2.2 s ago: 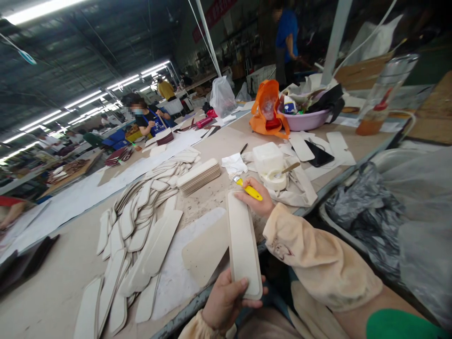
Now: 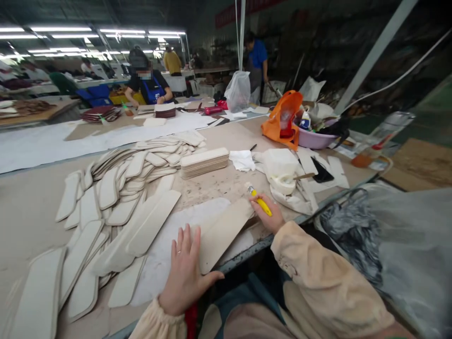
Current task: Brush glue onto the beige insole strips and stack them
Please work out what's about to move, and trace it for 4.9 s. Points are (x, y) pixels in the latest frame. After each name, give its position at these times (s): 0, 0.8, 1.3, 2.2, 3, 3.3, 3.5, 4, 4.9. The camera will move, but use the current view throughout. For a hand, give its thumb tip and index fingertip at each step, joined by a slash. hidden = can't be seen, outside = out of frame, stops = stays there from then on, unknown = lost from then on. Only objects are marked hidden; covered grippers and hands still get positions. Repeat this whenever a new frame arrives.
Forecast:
yellow-handled glue brush: (260, 202) (252, 206) (244, 200) (308, 177) (314, 179) (321, 187) (270, 209) (213, 231) (265, 208)
left hand: (218, 270)/(198, 229) (200, 250)/(195, 227) (199, 249)/(196, 228) (197, 250)/(193, 227) (198, 248)/(189, 225) (199, 250)/(184, 224) (200, 251)/(183, 225) (200, 251)/(180, 223) (198, 248)/(182, 223)
right hand: (253, 203)/(254, 201) (243, 218)/(244, 207) (237, 210)/(237, 201) (305, 168)/(298, 178) (311, 168)/(303, 177) (324, 178)/(310, 183) (270, 202)/(263, 205) (208, 228)/(208, 237) (260, 204)/(260, 213)

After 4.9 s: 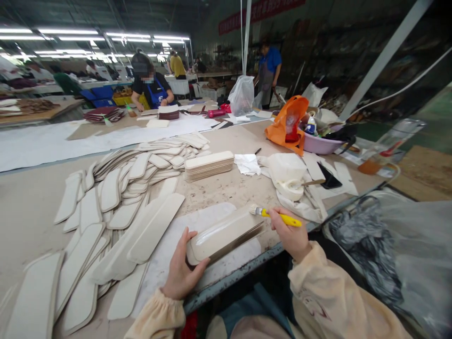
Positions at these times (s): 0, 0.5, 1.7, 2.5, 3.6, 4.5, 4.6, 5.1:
yellow-handled glue brush: (277, 216) (234, 240) (251, 247) (260, 235) (225, 250) (282, 224) (273, 222) (268, 233)
right hand: (272, 211)/(271, 221) (229, 233)/(227, 243) (242, 245)/(240, 245) (253, 232)/(250, 239) (220, 248)/(218, 256) (273, 220)/(268, 220) (267, 221)/(263, 221) (260, 232)/(256, 232)

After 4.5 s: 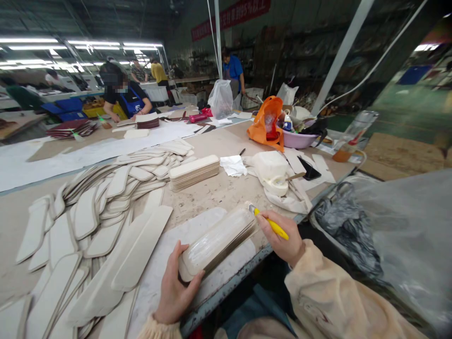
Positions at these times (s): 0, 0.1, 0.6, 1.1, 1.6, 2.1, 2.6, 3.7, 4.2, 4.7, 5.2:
yellow-handled glue brush: (269, 222) (261, 221) (257, 233) (243, 257) (268, 201) (256, 212) (266, 210) (270, 210) (270, 217) (248, 201) (241, 204)
off-white insole strip: (143, 248) (143, 248) (143, 248) (143, 248) (143, 248) (143, 248) (144, 242) (133, 245) (248, 277) (219, 241) (216, 241)
left hand: (198, 269)/(178, 243) (198, 269)/(179, 242) (197, 269)/(179, 242) (197, 269)/(181, 242) (199, 270)/(183, 243) (192, 274)/(175, 249) (147, 257)/(132, 251) (119, 269)/(125, 270) (227, 292)/(228, 300) (190, 261)/(181, 256) (189, 258)/(181, 252)
right hand: (260, 220)/(256, 220) (255, 221)/(251, 221) (249, 234)/(246, 234) (235, 260)/(233, 262) (261, 205)/(261, 202) (251, 215)/(251, 213) (261, 214)/(259, 211) (262, 218)/(266, 214) (261, 227)/(267, 218) (239, 208)/(244, 201) (235, 210)/(235, 204)

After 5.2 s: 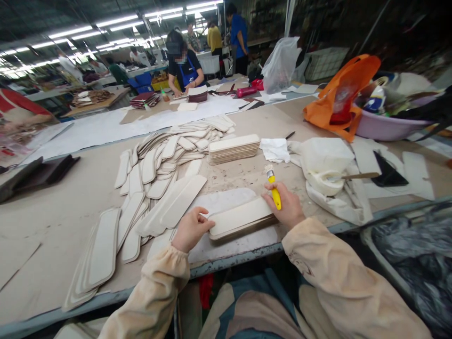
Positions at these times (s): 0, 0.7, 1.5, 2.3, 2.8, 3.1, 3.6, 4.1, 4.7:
yellow-handled glue brush: (274, 190) (248, 214) (287, 199) (306, 193) (322, 192) (321, 194) (326, 193) (320, 196) (321, 195)
off-white insole strip: (240, 217) (242, 218) (244, 216) (255, 213) (282, 226) (310, 258) stops
beige insole base strip: (242, 220) (242, 220) (242, 220) (252, 216) (275, 227) (302, 257) (305, 252) (303, 255) (306, 256)
left hand: (215, 222)/(209, 215) (215, 220)/(210, 216) (214, 219)/(209, 216) (232, 210)/(226, 196) (272, 215)/(262, 215) (288, 233)/(287, 233) (301, 281)/(298, 277) (302, 285)/(296, 280) (305, 298)/(304, 289)
right hand: (266, 195)/(268, 189) (244, 224)/(244, 221) (278, 205)/(280, 201) (287, 200)/(299, 195) (305, 195)/(315, 193) (304, 197)/(312, 194) (310, 194)/(318, 192) (306, 197)/(312, 194) (305, 199)/(316, 196)

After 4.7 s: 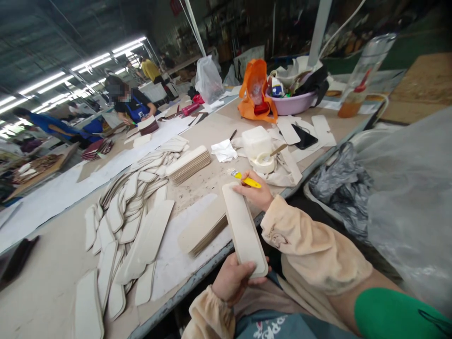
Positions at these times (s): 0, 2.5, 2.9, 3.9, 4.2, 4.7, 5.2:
yellow-handled glue brush: (246, 180) (239, 187) (238, 189) (195, 226) (209, 207) (233, 189) (190, 259)
off-white insole strip: (244, 230) (51, 336) (37, 310) stops
beige insole base strip: (245, 232) (53, 338) (36, 311) stops
left hand: (257, 264)/(263, 258) (71, 316)/(67, 322) (178, 263)/(161, 245) (194, 250)/(170, 231) (194, 248)/(172, 230) stops
right hand: (235, 188)/(244, 182) (231, 189)/(238, 187) (235, 186)/(235, 188) (190, 222)/(194, 229) (205, 204)/(209, 210) (225, 187)/(229, 190) (181, 263)/(188, 260)

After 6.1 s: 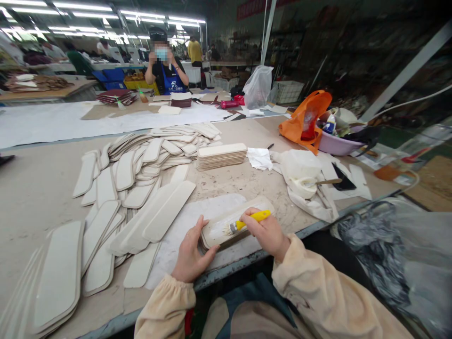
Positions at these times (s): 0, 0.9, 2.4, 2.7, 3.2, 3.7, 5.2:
yellow-handled glue brush: (247, 221) (240, 224) (237, 248) (274, 222) (258, 224) (277, 218) (235, 233)
right hand: (244, 216)/(244, 225) (236, 218)/(235, 226) (229, 249)/(226, 253) (267, 215)/(265, 224) (254, 219)/(254, 229) (271, 218)/(269, 219) (233, 229)/(231, 237)

